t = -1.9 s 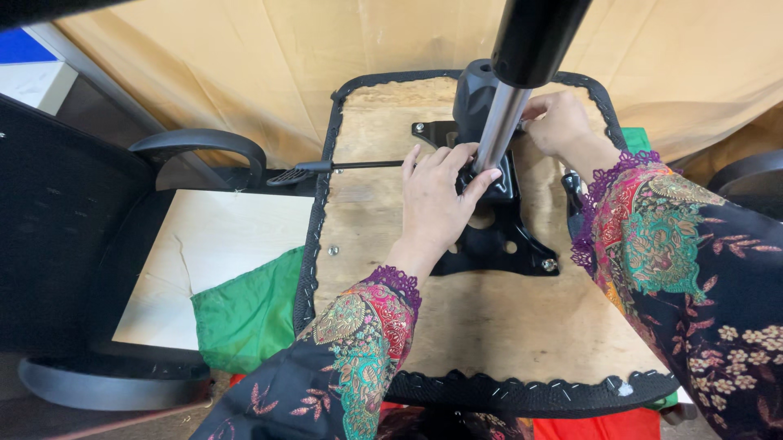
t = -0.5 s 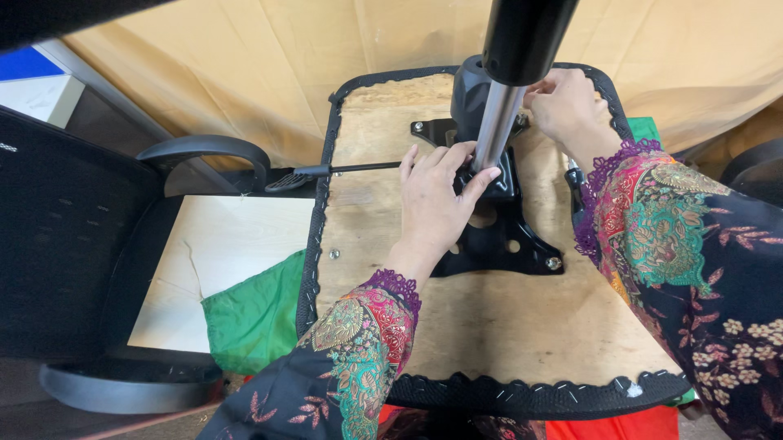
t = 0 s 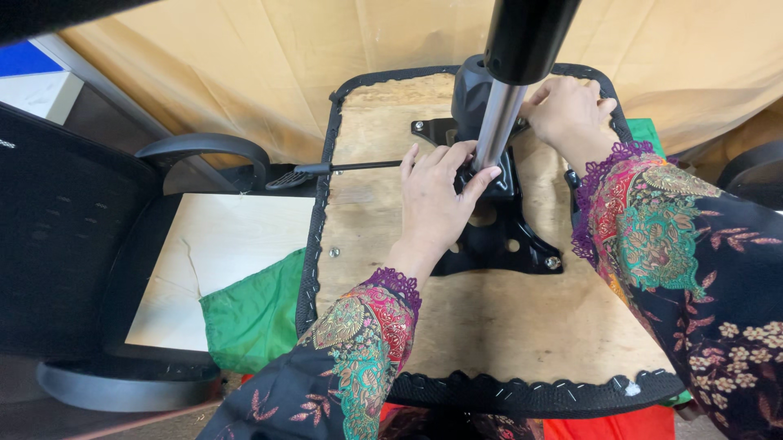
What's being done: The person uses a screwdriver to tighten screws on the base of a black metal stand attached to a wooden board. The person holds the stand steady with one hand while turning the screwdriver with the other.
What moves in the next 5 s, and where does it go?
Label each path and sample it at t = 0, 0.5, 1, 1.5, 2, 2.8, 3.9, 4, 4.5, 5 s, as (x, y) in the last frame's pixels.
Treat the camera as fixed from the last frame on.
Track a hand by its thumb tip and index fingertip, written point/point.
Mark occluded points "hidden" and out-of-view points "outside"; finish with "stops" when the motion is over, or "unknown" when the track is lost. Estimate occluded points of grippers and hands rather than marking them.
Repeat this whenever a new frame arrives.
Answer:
right hand: (525, 113)/(533, 112) (519, 116)/(526, 118) (518, 116)/(523, 112) (520, 109)/(523, 102) (520, 104)/(517, 94) (521, 109)/(516, 101) (524, 112)/(531, 109) (523, 113)/(526, 105) (518, 109)/(521, 104) (520, 107)/(522, 99)

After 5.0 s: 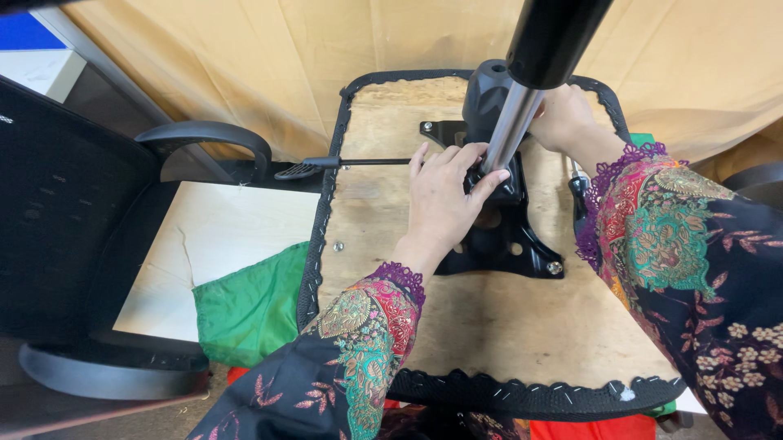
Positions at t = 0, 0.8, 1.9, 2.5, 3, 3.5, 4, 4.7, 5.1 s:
right hand: (527, 118)/(529, 112) (534, 123)/(536, 119) (544, 118)/(540, 115) (538, 123)/(538, 115) (542, 124)/(540, 122) (534, 126)/(542, 123) (541, 126)/(535, 115) (536, 125)/(537, 112) (533, 116)/(534, 108)

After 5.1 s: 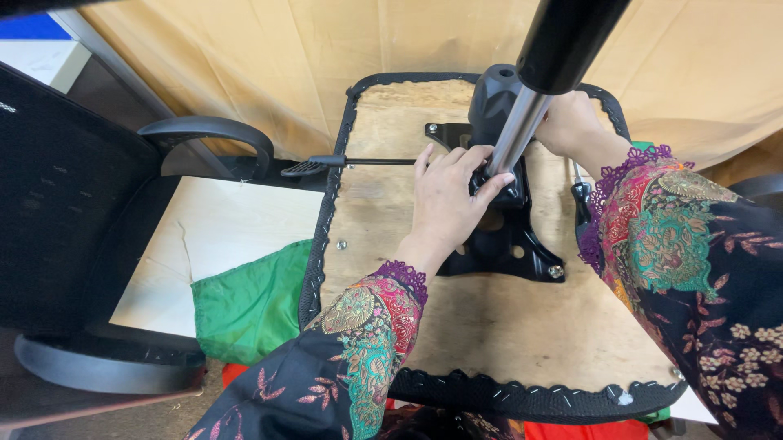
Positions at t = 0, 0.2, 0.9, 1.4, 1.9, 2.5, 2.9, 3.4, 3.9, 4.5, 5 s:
black-handled screwdriver: (581, 192) (581, 192) (581, 192) (581, 192) (581, 192) (591, 205) (655, 201) (577, 127) (441, 60) (428, 57) (426, 62)
silver screw: hidden hidden hidden (562, 105) (576, 131) (599, 172) (618, 207) hidden hidden hidden hidden
left hand: (511, 176)/(492, 154) (509, 176)/(491, 154) (513, 178)/(494, 156) (513, 178)/(495, 156) (504, 181)/(492, 156) (499, 195)/(496, 163) (459, 174)/(455, 143) (439, 161)/(421, 132) (422, 140)/(413, 112) (417, 144)/(428, 122) (418, 143)/(429, 127)
right hand: (531, 118)/(532, 109) (526, 119)/(530, 108) (539, 122)/(541, 111) (566, 100)/(569, 97) (610, 205)/(611, 198) (571, 233)/(605, 218) (647, 198)/(666, 189) (543, 122)/(572, 49) (434, 42)/outside (421, 46)/(434, 2) (426, 53)/outside

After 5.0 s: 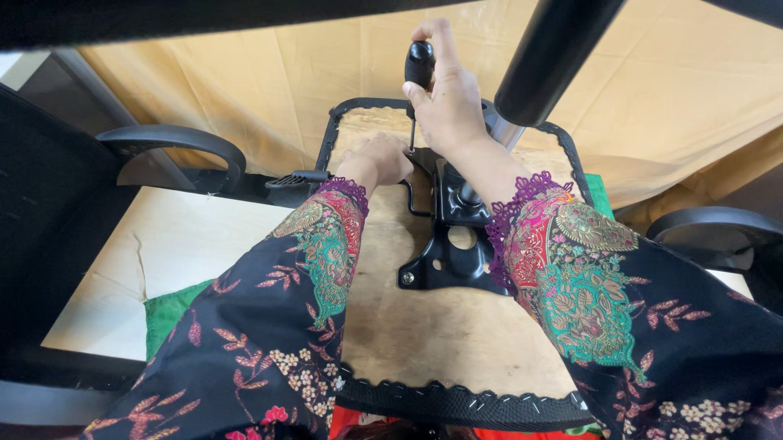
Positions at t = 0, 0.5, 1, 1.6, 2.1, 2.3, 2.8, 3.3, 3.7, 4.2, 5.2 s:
black-handled screwdriver: (416, 93) (410, 89) (413, 91) (418, 91) (415, 92) (413, 94) (417, 105) (415, 96) (411, 100) (408, 105) (403, 111)
right hand: (411, 88)/(421, 43) (412, 82)/(402, 34) (411, 58)/(401, 35) (423, 57)/(408, 39) (414, 61)/(405, 39) (409, 58)/(399, 43) (395, 81)/(419, 54) (415, 69)/(401, 41) (407, 72)/(395, 51) (398, 81)/(387, 67) (401, 104)/(386, 76)

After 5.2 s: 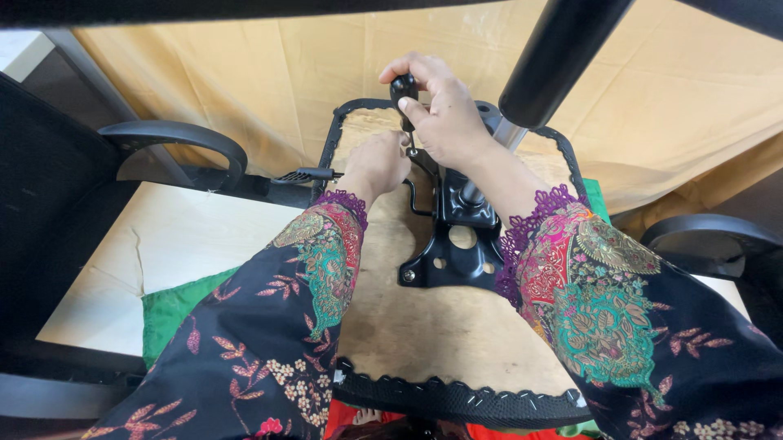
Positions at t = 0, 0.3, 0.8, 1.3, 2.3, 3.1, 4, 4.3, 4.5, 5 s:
black-handled screwdriver: (406, 112) (407, 131) (467, 155) (670, 205) (541, 233) (548, 230) stops
left hand: (398, 158)/(407, 145) (397, 157)/(401, 156) (407, 167)/(405, 158) (401, 162)/(406, 158) (394, 150)/(391, 139) (398, 159)/(392, 147) (397, 162)/(387, 152) (393, 156)/(386, 150) (397, 163)/(389, 151) (398, 159)/(386, 143)
right hand: (403, 106)/(388, 77) (407, 136)/(395, 105) (490, 162)/(520, 123) (750, 229)/(771, 231) (530, 250)/(549, 246) (456, 185)/(471, 159) stops

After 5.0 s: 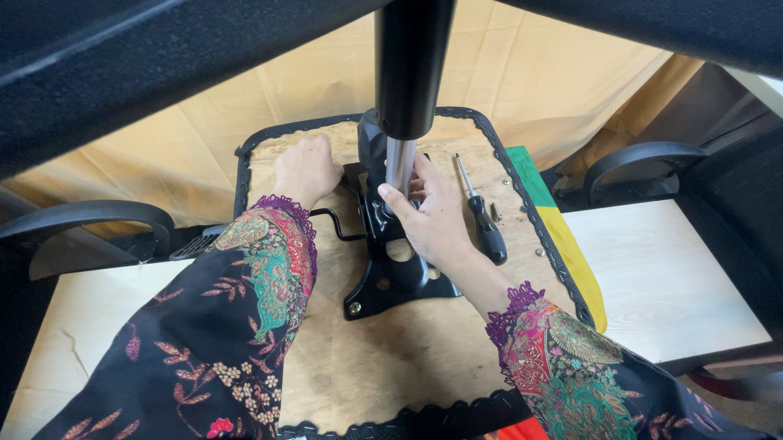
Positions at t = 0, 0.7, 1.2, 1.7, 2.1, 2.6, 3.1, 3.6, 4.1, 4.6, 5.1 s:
left hand: (336, 167)/(321, 154) (335, 165)/(325, 156) (340, 171)/(322, 161) (339, 173)/(327, 161) (332, 166)/(324, 161) (338, 173)/(322, 162) (338, 176)/(325, 161) (337, 171)/(323, 156) (335, 174)/(322, 168) stops
right hand: (383, 190)/(390, 159) (382, 190)/(388, 160) (384, 184)/(395, 145) stops

